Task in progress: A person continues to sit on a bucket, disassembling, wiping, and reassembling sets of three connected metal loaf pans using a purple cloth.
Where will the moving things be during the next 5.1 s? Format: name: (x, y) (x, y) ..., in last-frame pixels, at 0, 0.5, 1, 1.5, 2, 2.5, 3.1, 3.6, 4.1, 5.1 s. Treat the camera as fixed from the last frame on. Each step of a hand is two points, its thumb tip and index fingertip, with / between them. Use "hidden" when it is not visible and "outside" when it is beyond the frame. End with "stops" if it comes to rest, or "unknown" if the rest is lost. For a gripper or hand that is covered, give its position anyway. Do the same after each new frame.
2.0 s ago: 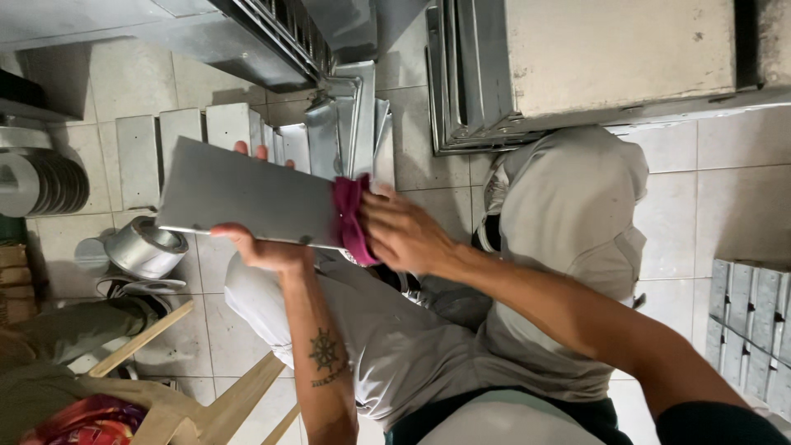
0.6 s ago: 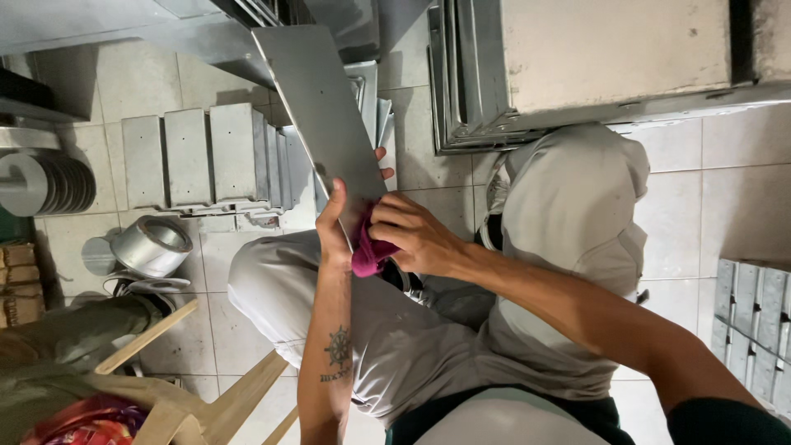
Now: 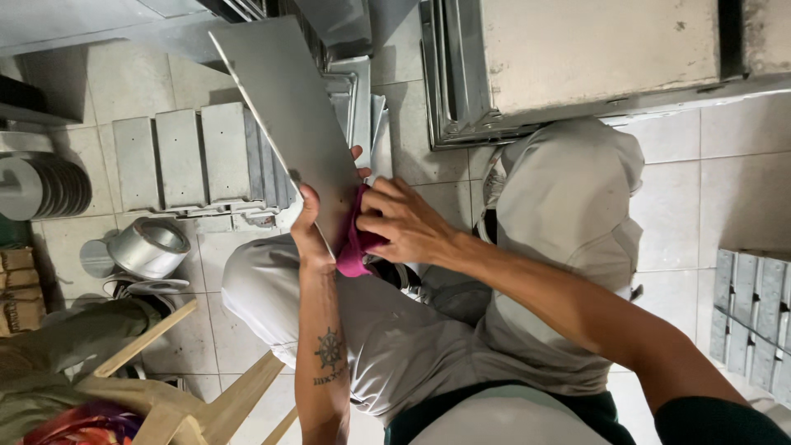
purple cloth: (355, 240) (356, 234) (388, 178) (352, 208) (370, 213) (375, 219) (382, 190) (378, 188) (353, 200) (353, 201)
flat metal loaf pan lid: (294, 127) (285, 122) (259, 117) (264, 116) (299, 122) (287, 113) (315, 136) (300, 112) (336, 149) (333, 148)
left hand: (306, 193)/(354, 160) (300, 193)/(342, 156) (299, 195)/(313, 143) (306, 208)/(325, 147) (314, 194)/(340, 158) (324, 184)/(337, 148) (340, 195)/(322, 181) (333, 185)/(275, 142) (318, 184)/(346, 159) (308, 184)/(357, 162)
right hand: (363, 249)/(362, 237) (369, 235)/(361, 228) (398, 180)/(384, 178) (373, 232)/(353, 212) (379, 232)/(359, 230) (373, 212)/(363, 197) (376, 204)/(369, 193) (365, 203)/(362, 179) (360, 222)/(342, 192) (374, 218)/(357, 210)

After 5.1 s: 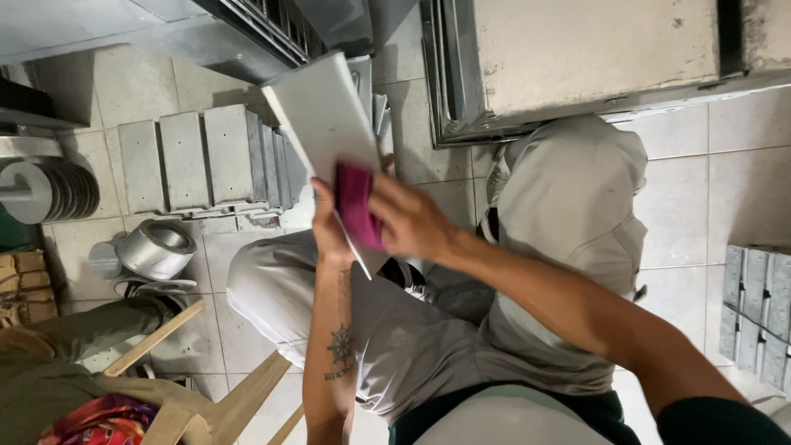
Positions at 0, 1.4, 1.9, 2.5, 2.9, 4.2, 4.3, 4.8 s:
purple cloth: (356, 203) (352, 173) (371, 152) (353, 184) (362, 185) (382, 175) (374, 195) (365, 218)
flat metal loaf pan lid: (336, 151) (354, 162) (370, 202) (365, 205) (389, 230) (327, 201) (333, 208) (347, 208)
left hand: (311, 186)/(360, 164) (328, 184)/(369, 164) (335, 183)/(387, 165) (319, 192)/(361, 156) (329, 191)/(348, 139) (238, 174)/(268, 167) (261, 179)/(284, 171) (320, 177)/(293, 133)
right hand: (377, 220)/(360, 212) (362, 208)/(337, 177) (376, 186)/(355, 158) (375, 210)/(352, 194) (375, 207)/(352, 183) (382, 190)/(368, 171) (381, 208)/(360, 191) (376, 233)/(355, 212)

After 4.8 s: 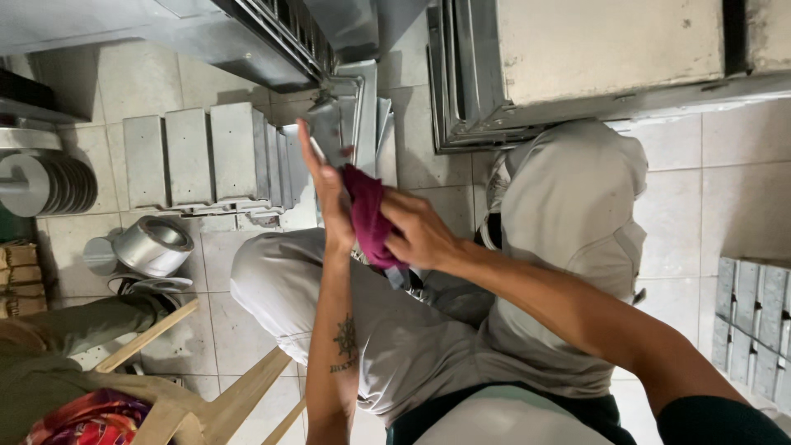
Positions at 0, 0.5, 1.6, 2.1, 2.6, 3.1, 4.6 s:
purple cloth: (368, 216) (358, 214) (372, 187) (372, 249) (371, 276) (363, 244) (372, 227)
flat metal loaf pan lid: (352, 204) (370, 205) (337, 192) (283, 196) (297, 192) (292, 140) (279, 148)
left hand: (327, 172)/(300, 129) (317, 157)/(361, 164) (271, 193)/(293, 161) (213, 209)/(239, 143) (251, 185)/(283, 150) (320, 188)/(336, 151) (306, 192)/(320, 149)
right hand: (379, 231)/(358, 210) (358, 239)/(338, 206) (375, 206)/(356, 167) (397, 256)/(376, 254) (386, 269)/(371, 278) (368, 248)/(370, 240) (377, 236)/(364, 237)

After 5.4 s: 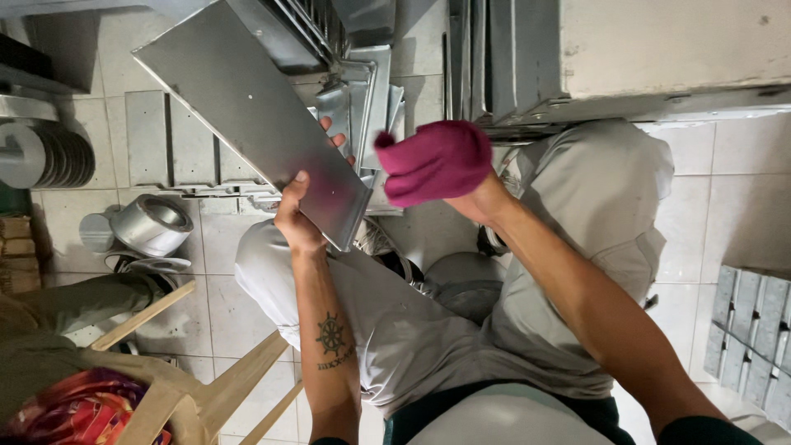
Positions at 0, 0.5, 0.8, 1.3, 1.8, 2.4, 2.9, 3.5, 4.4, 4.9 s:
purple cloth: (434, 162) (427, 158) (390, 205) (377, 220) (389, 221) (422, 238) (441, 205) (624, 256) (688, 348) (653, 341)
flat metal loaf pan lid: (253, 117) (254, 119) (280, 110) (304, 129) (284, 116) (331, 144) (307, 153) (476, 272) (782, 246) outside
left hand: (308, 182)/(310, 132) (307, 180)/(309, 132) (339, 175)/(338, 135) (339, 175)/(341, 140) (332, 166)/(327, 132) (378, 196)/(357, 163) (353, 206)/(339, 188) (403, 290)/(429, 229) outside outside
right hand: (460, 140)/(428, 167) (410, 169)/(411, 155) (379, 229)/(388, 219) (378, 235)/(385, 239) (391, 237)/(403, 244) (421, 268)/(405, 260) (470, 199)/(442, 181) (627, 252)/(607, 221) (789, 364)/outside (761, 385)/(768, 379)

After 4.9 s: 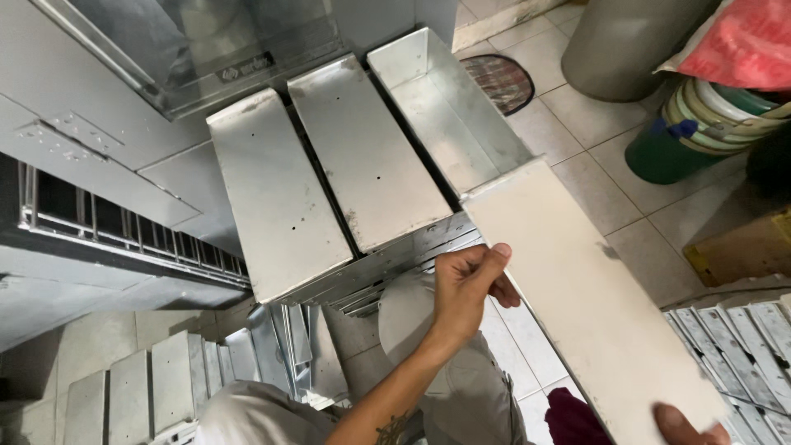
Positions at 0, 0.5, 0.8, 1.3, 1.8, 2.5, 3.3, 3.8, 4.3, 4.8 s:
purple cloth: (572, 418) (572, 423) (574, 399) (592, 393) (551, 278) (575, 204) (671, 365) outside outside outside
flat metal loaf pan lid: (588, 303) (580, 292) (565, 252) (559, 243) (476, 133) (464, 112) (636, 275) (717, 432) (591, 405) (582, 400)
set of three connected metal loaf pans: (368, 155) (368, 155) (368, 155) (368, 155) (368, 155) (379, 154) (517, 268) (657, 363) (557, 352) (553, 353)
left hand: (509, 253)/(508, 293) (495, 235)/(501, 281) (489, 273)/(497, 302) (473, 240)/(437, 194) (487, 237)/(438, 196) (285, 232)/(246, 213) (374, 357)/(349, 276) (534, 304)/(568, 269) (500, 336)/(502, 324) (495, 332)/(494, 328)
right hand: (661, 418)/(668, 409) (643, 417)/(649, 409) (638, 343)/(642, 309) (660, 362)/(652, 371) (539, 223)/(555, 248) (539, 122)/(529, 137) (659, 314)/(630, 284) outside (581, 429)/(583, 430) (581, 412)/outside

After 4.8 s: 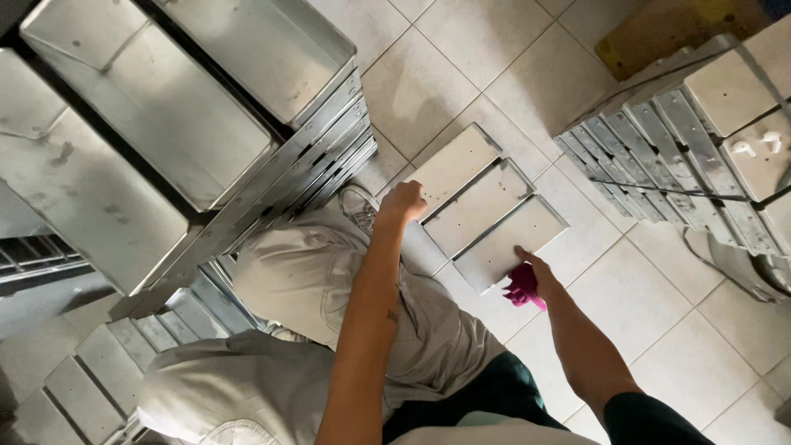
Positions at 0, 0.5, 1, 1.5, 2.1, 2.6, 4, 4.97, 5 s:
purple cloth: (523, 286) (490, 252) (243, 311) (191, 316) (199, 316) (180, 315) (158, 295) (165, 325) (169, 323)
flat metal loaf pan lid: (510, 244) (469, 260) stops
set of three connected metal loaf pans: (478, 208) (449, 222) stops
flat metal loaf pan lid: (67, 397) (67, 397) (67, 397) (157, 324) (169, 297) (173, 317) (31, 395) (58, 375) (62, 373)
left hand: (421, 206)/(421, 201) (444, 228)/(442, 211) (235, 328)/(223, 319) (224, 299)/(216, 304) (232, 333)/(223, 331) (212, 333)/(209, 332) (88, 394)/(90, 392) (117, 367)/(127, 342) (118, 367)/(128, 343)
right hand: (514, 249)/(510, 281) (474, 231)/(475, 227) (261, 344)/(217, 299) (210, 318)/(224, 310) (217, 315)/(204, 310) (203, 312)/(195, 310) (186, 295)/(188, 295) (180, 368)/(165, 374) (181, 362)/(166, 368)

